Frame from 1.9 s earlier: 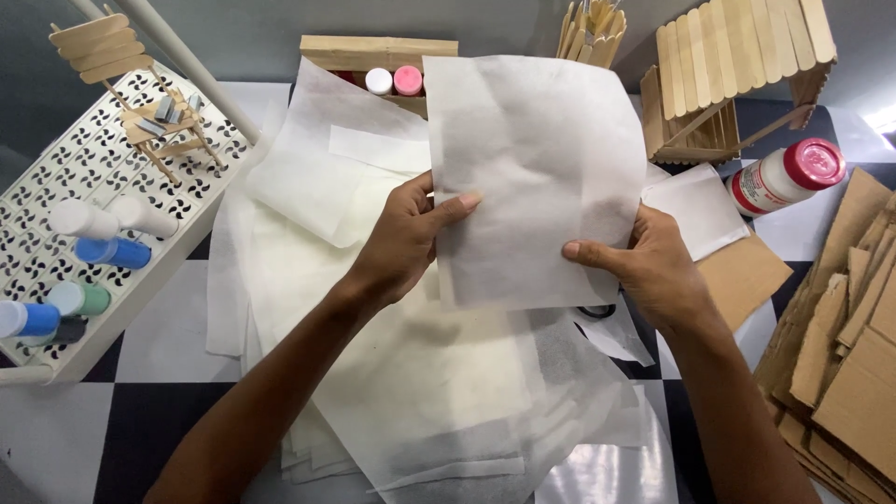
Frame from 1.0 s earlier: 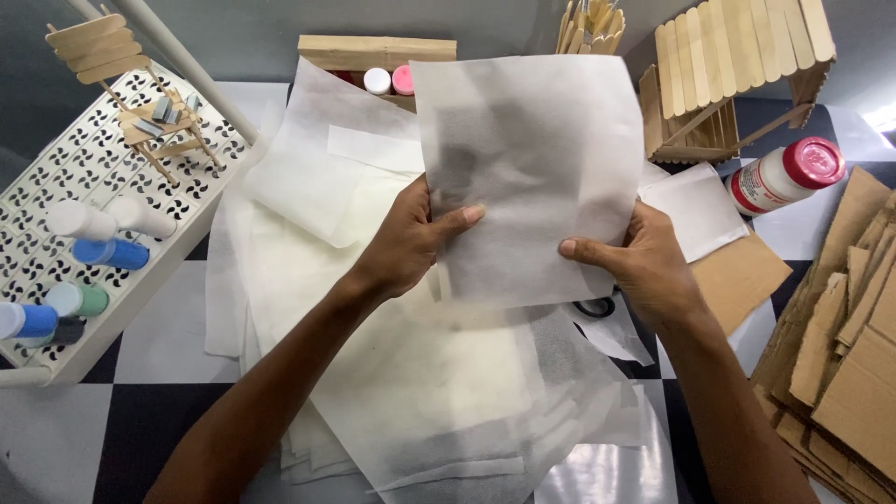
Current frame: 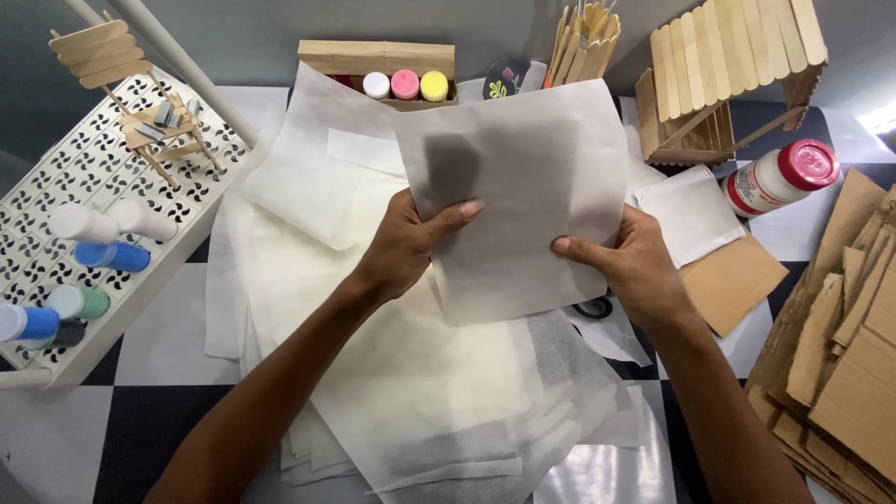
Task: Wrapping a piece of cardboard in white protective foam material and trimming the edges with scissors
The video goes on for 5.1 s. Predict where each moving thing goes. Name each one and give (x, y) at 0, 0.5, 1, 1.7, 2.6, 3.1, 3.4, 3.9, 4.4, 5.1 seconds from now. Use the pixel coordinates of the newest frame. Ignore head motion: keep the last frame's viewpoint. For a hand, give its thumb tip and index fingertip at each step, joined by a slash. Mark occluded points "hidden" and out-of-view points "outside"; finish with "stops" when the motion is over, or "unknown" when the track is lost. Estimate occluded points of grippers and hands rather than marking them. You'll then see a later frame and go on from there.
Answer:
cardboard covered in white foam sheet: (514, 204) (514, 200) (516, 199) (540, 238) (494, 174) (493, 182) (497, 178) (502, 176) (501, 179) (430, 126)
black-handled scissors: (594, 307) (594, 307) (594, 307) (594, 307) (594, 307) (594, 307) (594, 307) (594, 307) (594, 307) (559, 264)
left hand: (478, 204)/(479, 193) (478, 199)/(481, 190) (475, 195)/(481, 197) (493, 228)/(493, 233) (450, 170)/(454, 177) (449, 168)/(453, 172) (453, 174)/(457, 164) (492, 224)/(471, 183) (474, 203)/(468, 183) (409, 150)/(400, 125)
right hand: (545, 245)/(560, 223) (548, 244)/(561, 216) (548, 240)/(565, 217) (633, 190)/(621, 178) (536, 251)/(551, 228) (530, 257)/(545, 239) (528, 256)/(541, 240) (526, 250)/(540, 234) (527, 251)/(543, 233) (568, 287)/(564, 249)

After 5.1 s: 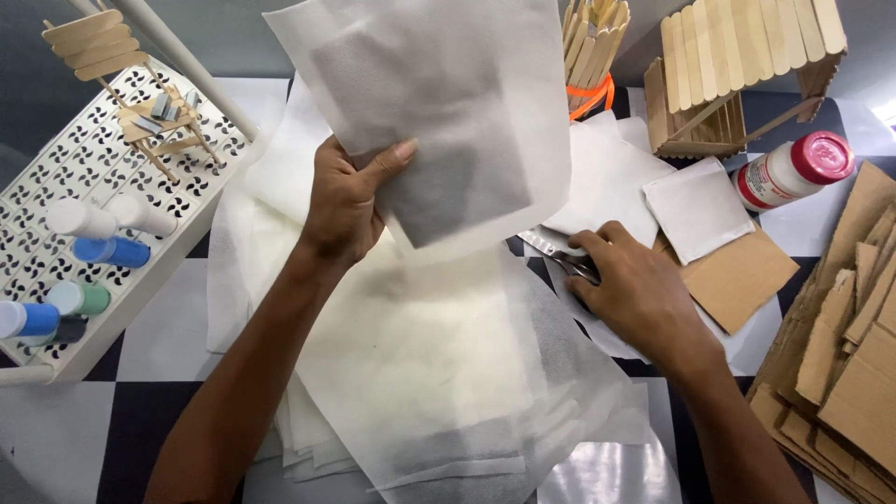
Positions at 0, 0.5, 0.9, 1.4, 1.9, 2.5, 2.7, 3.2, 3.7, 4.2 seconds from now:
cardboard covered in white foam sheet: (434, 119) (424, 113) (407, 99) (394, 89) (404, 95) (402, 94) (402, 94) (398, 93) (398, 93) (405, 96)
black-handled scissors: (566, 260) (575, 274) (601, 261) (568, 259) (554, 240) (549, 235) (548, 232) (546, 229) stops
left hand: (412, 143)/(403, 118) (398, 129)/(387, 103) (371, 113)/(353, 77) (346, 101)/(337, 62) (368, 111)/(360, 80) (370, 111)/(364, 83) (370, 112)/(361, 79) (368, 109)/(360, 81) (368, 110)/(359, 80) (378, 111)/(366, 86)
right hand: (574, 283)/(570, 245) (624, 304)/(585, 261) (629, 294)/(594, 259) (550, 300)/(550, 258) (535, 285)/(540, 238) (528, 282)/(542, 240) (528, 280)/(543, 240) (526, 283)/(542, 240) (526, 283)/(545, 242) (524, 284)/(537, 239)

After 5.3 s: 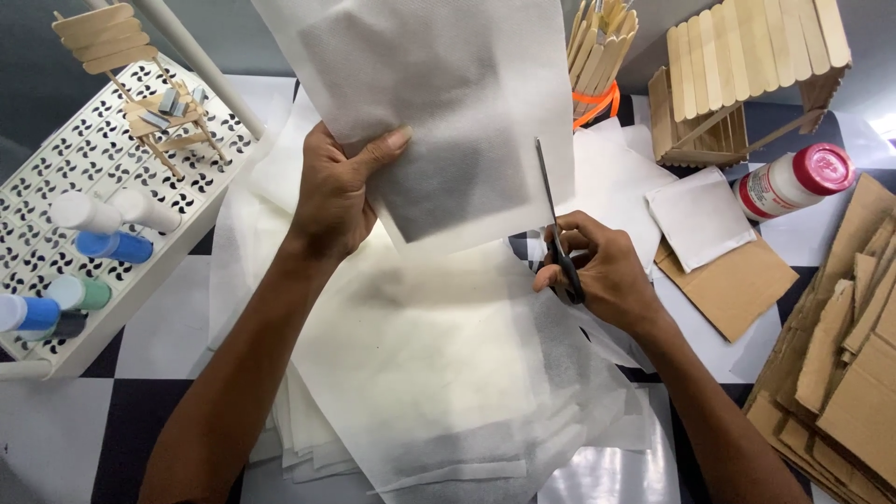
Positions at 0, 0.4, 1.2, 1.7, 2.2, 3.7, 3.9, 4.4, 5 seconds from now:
cardboard covered in white foam sheet: (427, 112) (431, 118) (437, 106) (449, 120) (456, 132) (476, 154) (480, 158) (487, 166) (492, 172)
black-handled scissors: (554, 230) (554, 231) (552, 232) (556, 229) (558, 228) (563, 221) (564, 222) (569, 220) (572, 217)
left hand: (404, 131)/(393, 104) (410, 136)/(399, 112) (418, 138)/(408, 122) (428, 144)/(420, 128) (436, 153)/(430, 137) (458, 170)/(452, 159) (459, 173)/(453, 163) (465, 184)/(461, 169) (467, 190)/(464, 172)
right hand: (528, 280)/(542, 239) (531, 281)/(542, 240) (528, 282)/(540, 238) (529, 278)/(541, 234) (529, 278)/(540, 232) (535, 269)/(548, 230) (533, 272)/(548, 230) (536, 270)/(551, 227) (543, 267)/(556, 224)

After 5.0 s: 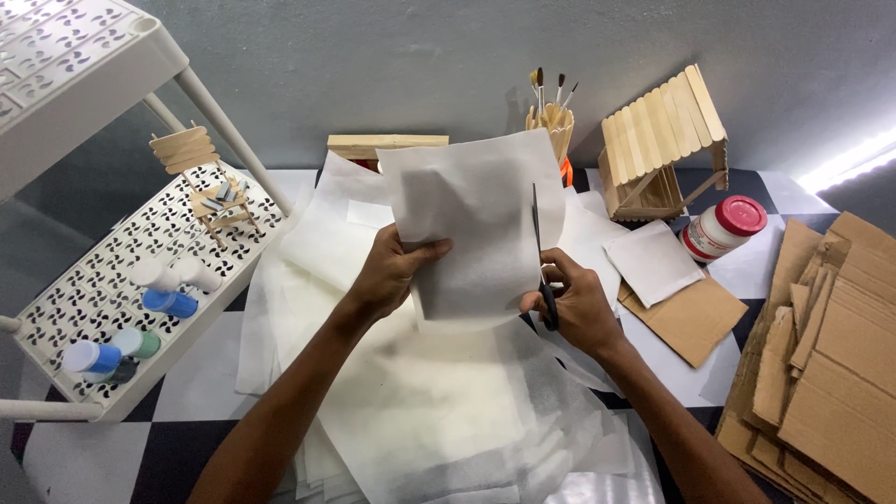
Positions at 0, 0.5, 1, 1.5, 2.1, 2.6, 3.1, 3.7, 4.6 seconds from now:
cardboard covered in white foam sheet: (470, 230) (475, 234) (479, 241) (480, 243) (480, 246) (483, 253) (488, 261) (444, 218) (478, 265)
black-handled scissors: (540, 263) (543, 261) (551, 259) (554, 256) (558, 253) (560, 254) (566, 251) (568, 255) (561, 315)
left hand: (452, 244)/(448, 230) (454, 248)/(451, 233) (460, 253)/(457, 238) (461, 256)/(456, 241) (460, 259)/(457, 246) (465, 263)/(463, 250) (474, 270)/(471, 257) (434, 241)/(428, 219) (449, 281)/(457, 263)
right hand: (519, 305)/(529, 270) (519, 303)/(527, 266) (520, 302)/(532, 265) (522, 299)/(534, 265) (521, 296)/(538, 265) (526, 290)/(540, 260) (526, 288)/(541, 259) (529, 284)/(566, 252) (551, 271)/(550, 246)

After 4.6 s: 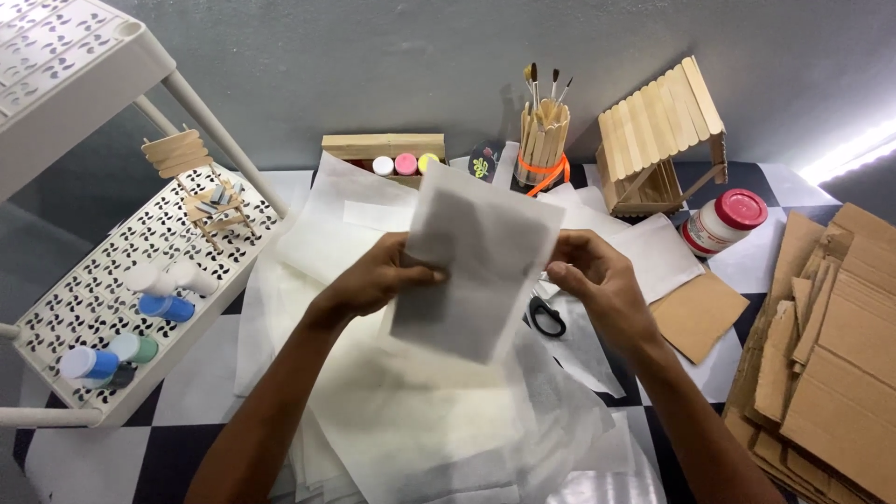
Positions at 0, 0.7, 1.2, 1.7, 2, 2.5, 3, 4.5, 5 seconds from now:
cardboard covered in white foam sheet: (473, 263) (471, 310) (493, 278) (524, 219) (493, 237) (482, 243) (475, 248) (407, 207) (404, 208)
black-handled scissors: (542, 308) (542, 308) (542, 308) (542, 308) (542, 308) (542, 308) (542, 308) (540, 278) (542, 282)
left hand: (444, 280)/(452, 262) (452, 318)/(468, 312) (443, 239)/(442, 194) (559, 363)/(556, 352) (530, 305)/(522, 282) (510, 284)/(510, 269) (501, 285)/(496, 260) (434, 235)/(428, 224) (432, 234)/(424, 223)
right hand: (546, 268)/(546, 243) (533, 305)/(530, 298) (561, 271)/(561, 279) (590, 246)/(589, 235) (560, 262)/(560, 252) (544, 265)/(546, 259) (539, 268)/(541, 263) (545, 322)/(542, 285) (546, 319)/(550, 279)

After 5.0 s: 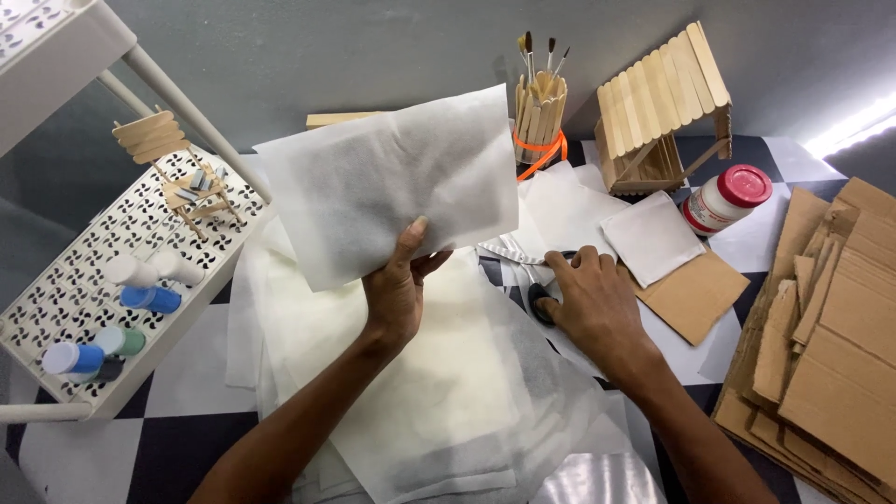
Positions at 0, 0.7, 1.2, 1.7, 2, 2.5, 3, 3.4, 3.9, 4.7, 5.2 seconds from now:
cardboard covered in white foam sheet: (395, 190) (370, 173) (365, 169) (377, 171) (382, 175) (383, 178) (380, 175) (386, 179) (394, 184) (402, 189) (406, 194)
black-handled scissors: (539, 266) (547, 279) (561, 248) (522, 257) (518, 255) (517, 253) (515, 249) (518, 250) (525, 247) stops
narrow white foam strip: hidden (517, 212) (510, 239) (498, 274) stops
left hand: (424, 217)/(416, 206) (399, 203)/(391, 194) (397, 199)/(385, 192) (409, 206)/(399, 195) (413, 204)/(406, 195) (415, 208)/(408, 198) (413, 206)/(408, 195) (419, 210)/(414, 201) (425, 213)/(420, 206) (431, 215)/(428, 207) (430, 217)/(428, 206)
right hand: (545, 302)/(548, 261) (574, 294)/(543, 281) (556, 294)/(563, 237) (500, 297)/(508, 260) (493, 292)/(505, 260) (495, 291)/(507, 259) (497, 295)/(509, 268) (500, 294)/(511, 264) (502, 289)/(514, 258) (503, 283)/(517, 251) (502, 281)/(519, 250)

